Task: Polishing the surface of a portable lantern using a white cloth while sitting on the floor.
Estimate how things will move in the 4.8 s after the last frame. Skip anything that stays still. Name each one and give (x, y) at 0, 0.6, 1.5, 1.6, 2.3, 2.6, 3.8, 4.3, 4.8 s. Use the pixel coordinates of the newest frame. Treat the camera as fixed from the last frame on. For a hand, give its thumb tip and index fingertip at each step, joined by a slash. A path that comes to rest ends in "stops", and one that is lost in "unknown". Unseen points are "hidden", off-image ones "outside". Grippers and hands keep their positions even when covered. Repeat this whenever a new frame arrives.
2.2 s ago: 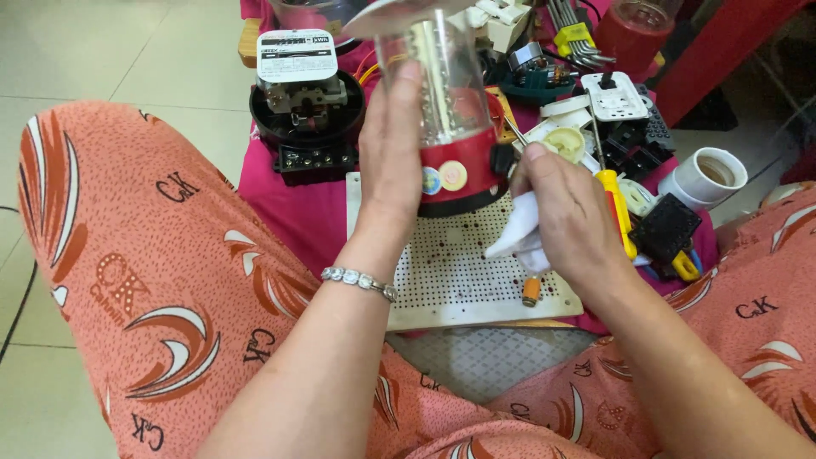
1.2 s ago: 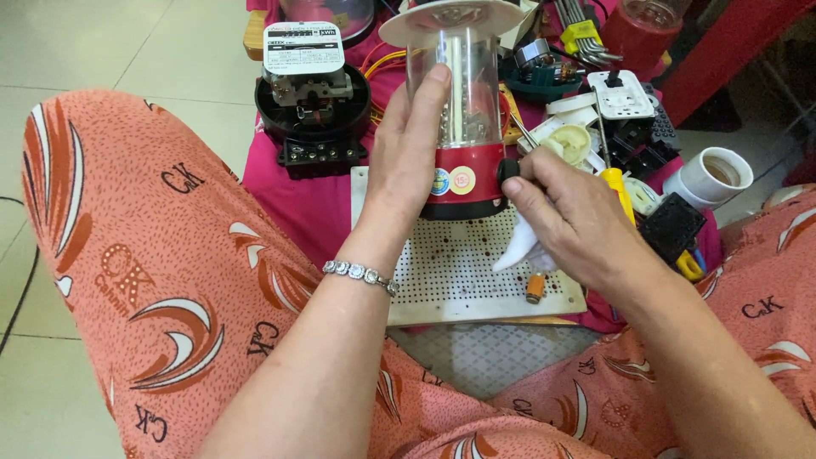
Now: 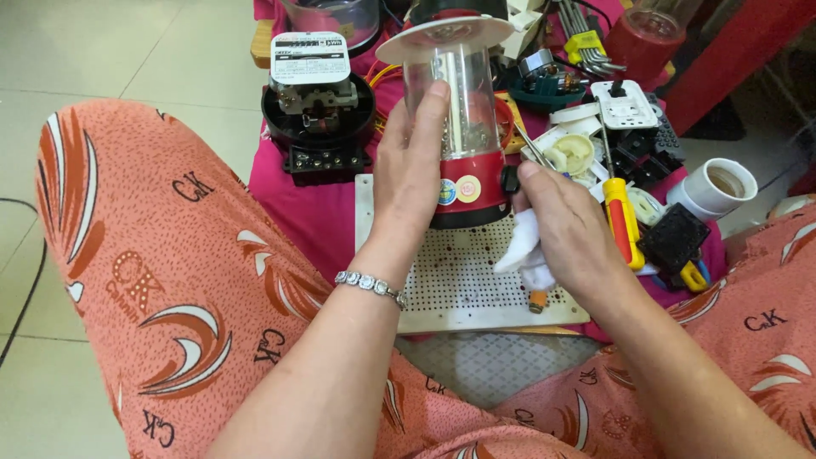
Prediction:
red and clear portable lantern: (456, 121) (458, 122) (439, 93) (436, 98) (466, 115) (442, 112) (468, 119) (448, 116) (457, 110)
white cloth: (525, 250) (531, 248) (542, 236) (544, 233) (527, 247) (533, 239) (528, 255) (543, 235) (555, 240)
left hand: (438, 93)/(437, 93) (422, 96)/(446, 95) (372, 77)/(441, 78) (386, 78)/(402, 54) (452, 96)/(438, 64) (397, 85)/(422, 72) (449, 91)/(450, 77) (388, 86)/(476, 108) (466, 107)/(435, 108)
right hand: (534, 167)/(516, 212) (523, 182)/(531, 203) (552, 164)/(544, 179) (559, 156)/(543, 172) (535, 170)/(525, 209) (557, 157)/(532, 205) (521, 196)/(537, 207) (553, 161)/(548, 176) (587, 138)/(509, 167)

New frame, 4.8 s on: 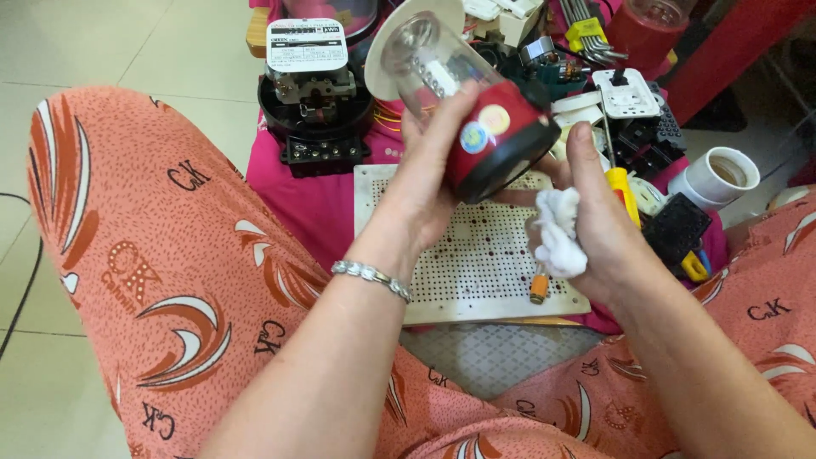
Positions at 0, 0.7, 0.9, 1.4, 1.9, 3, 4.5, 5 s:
red and clear portable lantern: (459, 99) (472, 85) (476, 84) (483, 92) (533, 69) (538, 105) (511, 95) (459, 100)
white cloth: (558, 232) (547, 241) (559, 236) (571, 245) (588, 242) (565, 270) (556, 255) (540, 236)
left hand: (469, 95)/(437, 99) (484, 99)/(461, 68) (446, 82)/(456, 50) (423, 63)/(453, 36) (465, 84)/(516, 94) (483, 96)/(518, 58) (442, 74)/(487, 85) (401, 85)/(414, 102)
right hand: (593, 128)/(511, 159) (564, 152)/(500, 172) (572, 150)/(519, 174) (574, 172)/(458, 203) (572, 178)/(505, 188) (538, 209)/(453, 216) (556, 210)/(462, 200) (548, 172)/(455, 183)

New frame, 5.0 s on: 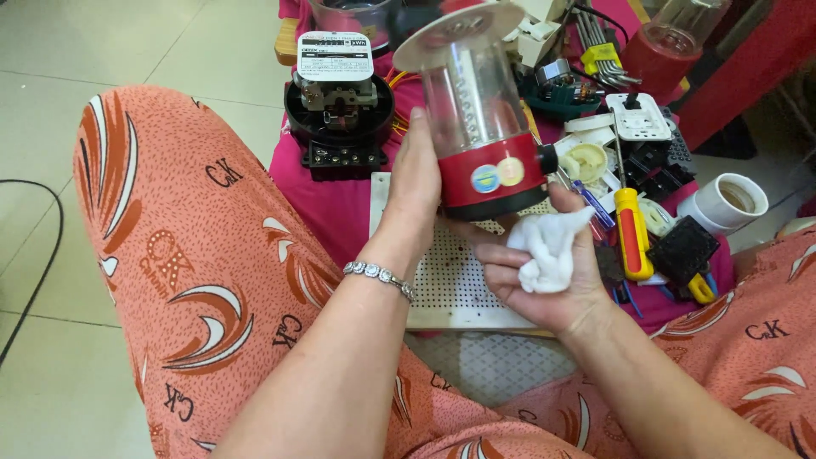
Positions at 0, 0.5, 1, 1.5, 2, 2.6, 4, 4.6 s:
red and clear portable lantern: (476, 117) (472, 120) (438, 129) (438, 115) (456, 111) (469, 113) (481, 120) (486, 117)
white cloth: (548, 249) (506, 250) (491, 252) (501, 241) (511, 234) (505, 247) (526, 258) (528, 256)
left hand: (422, 101)/(432, 117) (439, 121)/(446, 136) (430, 89)/(428, 126) (426, 90)/(414, 112) (441, 107)/(439, 118) (472, 116)/(427, 104) (483, 126)/(463, 127) (477, 131)/(485, 145)
right hand: (558, 189)/(468, 195) (489, 196)/(532, 160) (480, 201)/(512, 158) (496, 180)/(515, 151) (530, 165)/(523, 161) (521, 170)/(492, 191) (564, 156)/(507, 224) (572, 161)/(477, 208)

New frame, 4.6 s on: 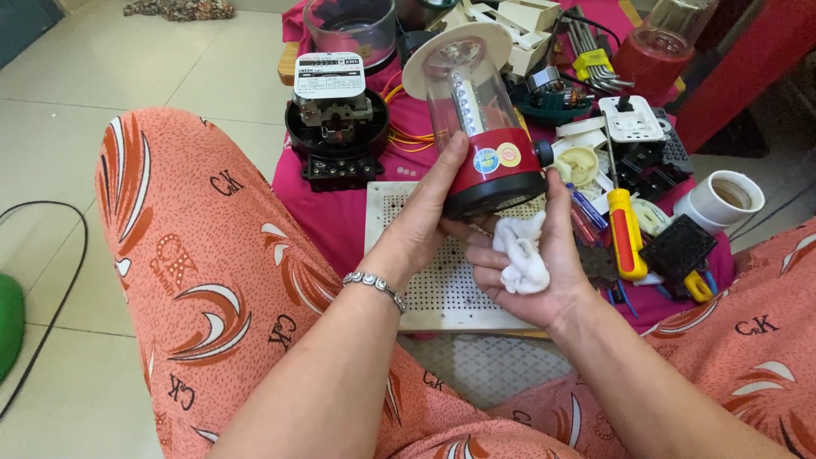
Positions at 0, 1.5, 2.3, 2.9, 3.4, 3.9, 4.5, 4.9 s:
red and clear portable lantern: (476, 121) (473, 130) (491, 124) (514, 120) (524, 115) (530, 116) (541, 113) (539, 113)
white cloth: (522, 254) (529, 248) (528, 242) (546, 240) (548, 242) (557, 244) stops
left hand: (465, 135)/(479, 148) (459, 124)/(490, 148) (457, 125)/(453, 129) (455, 123)/(470, 115) (511, 146)/(487, 140) (520, 188)/(496, 134) (527, 196)/(497, 143) (527, 194)/(496, 143)
right hand: (559, 160)/(471, 208) (560, 164)/(515, 226) (549, 154)/(499, 208) (570, 159)/(489, 194) (535, 196)/(509, 209) (532, 195)/(523, 209) (531, 198)/(531, 212) (531, 203)/(531, 215)

